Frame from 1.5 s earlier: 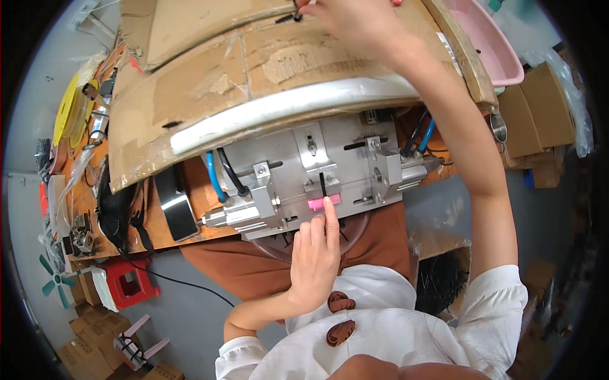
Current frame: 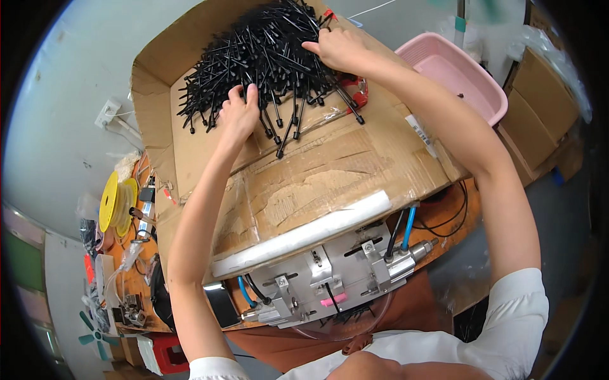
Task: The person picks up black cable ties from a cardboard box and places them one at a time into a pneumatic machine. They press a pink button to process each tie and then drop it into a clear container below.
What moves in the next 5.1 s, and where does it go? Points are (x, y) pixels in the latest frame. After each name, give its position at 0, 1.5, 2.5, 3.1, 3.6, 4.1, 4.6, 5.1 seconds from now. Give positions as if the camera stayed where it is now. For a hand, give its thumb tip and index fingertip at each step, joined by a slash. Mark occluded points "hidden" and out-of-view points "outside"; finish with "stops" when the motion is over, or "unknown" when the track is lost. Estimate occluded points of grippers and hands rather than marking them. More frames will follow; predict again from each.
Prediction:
bunch of black cable ties: (262, 62) (252, 142) (251, 170) stops
black cable tie: hidden hidden (274, 170) (309, 198) (289, 233) (299, 319) (334, 282) hidden
black cable tie: hidden hidden hidden (353, 139) (354, 110) (382, 153) (417, 223) (335, 296)
left hand: (250, 85)/(236, 86) (214, 166)/(213, 153) (255, 181)/(265, 168) (307, 201)/(304, 191) (283, 232)/(284, 219) (301, 320)/(292, 306) (341, 318)/(337, 292) (218, 200)/(225, 187)
right hand: (299, 48)/(325, 45) (327, 128)/(325, 114) (303, 152)/(297, 146) (363, 138)/(357, 132) (366, 124)/(361, 117) (408, 145)/(392, 131) (428, 219)/(417, 195) (351, 321)/(339, 300)

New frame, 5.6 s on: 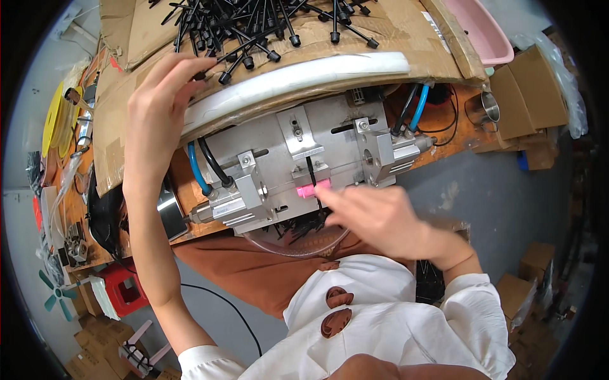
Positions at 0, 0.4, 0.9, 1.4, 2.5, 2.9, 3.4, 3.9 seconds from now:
black cable tie: (313, 179) (326, 180) hidden hidden hidden hidden hidden hidden
black cable tie: (195, 52) (201, 83) (310, 173) hidden hidden hidden hidden hidden
black cable tie: hidden hidden hidden hidden hidden hidden (240, 118) (312, 173)
left hand: (190, 79)/(206, 58) (210, 172)/(201, 138) (316, 224)/(318, 184) (282, 63)/(268, 41) (287, 200)/(301, 154) (221, 32)/(228, 18) (258, 191)/(240, 148) (322, 223)/(317, 184)
right hand: (339, 209)/(322, 177) outside outside (335, 222)/(323, 194) (385, 195)/(372, 169) (326, 220)/(313, 191) (373, 5)/outside (459, 59)/(456, 50)

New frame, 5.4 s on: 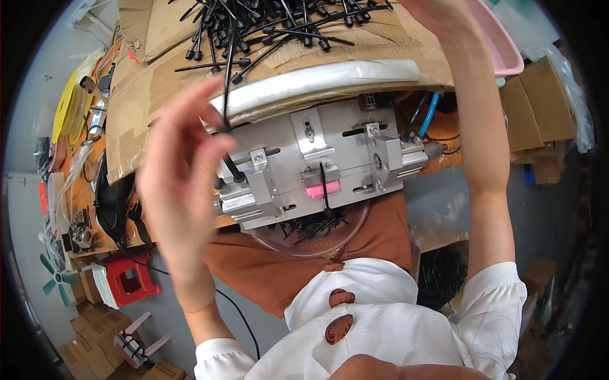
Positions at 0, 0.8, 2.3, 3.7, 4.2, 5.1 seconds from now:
black cable tie: (172, 116) (172, 116) (172, 116) (172, 116) (187, 103) (316, 175)
black cable tie: (228, 78) (316, 175) hidden hidden hidden hidden
left hand: (224, 143)/(214, 87) (314, 221)/(322, 181) (317, 226)/(320, 186) (317, 230)/(321, 188) (198, 103)/(189, 97) (321, 227)/(326, 185)
right hand: outside (375, 194)/(380, 154) (424, 67)/(412, 46) (368, 21)/(360, 10) (324, 226)/(318, 194) (413, 32)/(400, 33)

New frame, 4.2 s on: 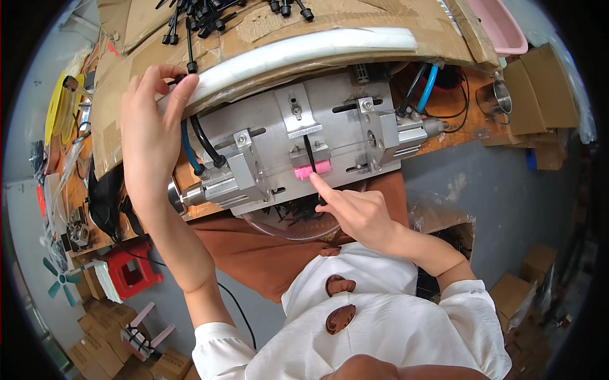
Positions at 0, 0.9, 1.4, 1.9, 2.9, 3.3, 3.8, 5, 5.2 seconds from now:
black cable tie: (174, 82) (313, 154) hidden hidden hidden hidden hidden hidden hidden
black cable tie: hidden outside (313, 162) (321, 179) hidden hidden hidden hidden hidden
black cable tie: (189, 46) (189, 46) (224, 94) (266, 152) hidden hidden hidden hidden hidden
black cable tie: hidden hidden hidden hidden hidden hidden hidden (228, 67) (304, 159)
left hand: (186, 82)/(178, 77) (319, 210)/(323, 165) (200, 63)/(198, 57) (288, 217)/(277, 169) (296, 224)/(292, 180) (294, 212)/(290, 161) outside (234, 161)/(234, 90) (310, 214)/(308, 173)
right hand: (322, 208)/(315, 175) (419, 2)/(405, 4) (332, 205)/(321, 175) (255, 6)/(256, 4) (332, 205)/(318, 173) (329, 208)/(317, 174) outside unknown

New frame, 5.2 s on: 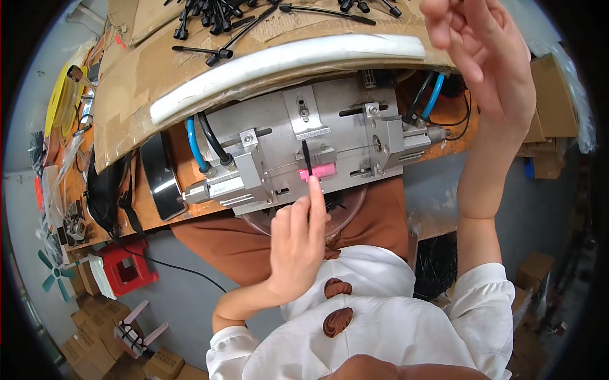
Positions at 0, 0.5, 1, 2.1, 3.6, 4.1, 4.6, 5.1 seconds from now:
black cable tie: hidden (395, 115) (318, 167) hidden hidden hidden hidden hidden
black cable tie: (202, 50) (202, 50) (206, 55) (325, 189) hidden hidden hidden hidden
black cable tie: (328, 13) (328, 13) (328, 13) (336, 168) hidden hidden hidden hidden
black cable tie: (243, 33) (243, 33) (243, 33) (242, 33) (320, 169) stops
left hand: (312, 217)/(312, 176) (322, 207)/(324, 164) (222, 61)/(206, 56) (221, 78)/(228, 51) (230, 226)/(223, 186) (245, 240)/(245, 210) (263, 236)/(260, 207) (271, 238)/(271, 210)
right hand: outside (383, 176)/(389, 143) (328, 211)/(321, 176) (342, 210)/(341, 174) (406, 186)/(409, 160) (335, 206)/(331, 204) (332, 204)/(331, 199) (328, 210)/(329, 207)

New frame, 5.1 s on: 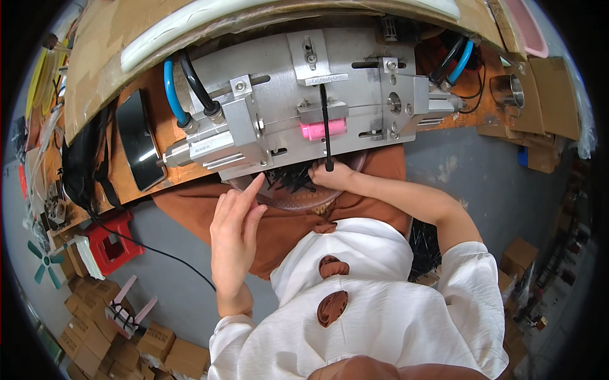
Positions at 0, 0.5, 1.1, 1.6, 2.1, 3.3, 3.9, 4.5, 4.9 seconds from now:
black cable tie: hidden (343, 217) (516, 5) hidden hidden hidden hidden hidden hidden
black cable tie: hidden hidden hidden outside outside (319, 114) hidden hidden hidden
black cable tie: hidden hidden hidden hidden outside outside (320, 123) hidden hidden
left hand: (261, 207)/(261, 175) (303, 215)/(308, 192) (350, 214)/(361, 199) outside outside (313, 179)/(323, 129) (302, 200)/(292, 152) (156, 2)/outside outside
right hand: (320, 176)/(322, 173) (349, 219)/(346, 215) (518, 12)/(520, 11) outside outside (527, 29)/outside (327, 179)/(329, 140) outside unknown

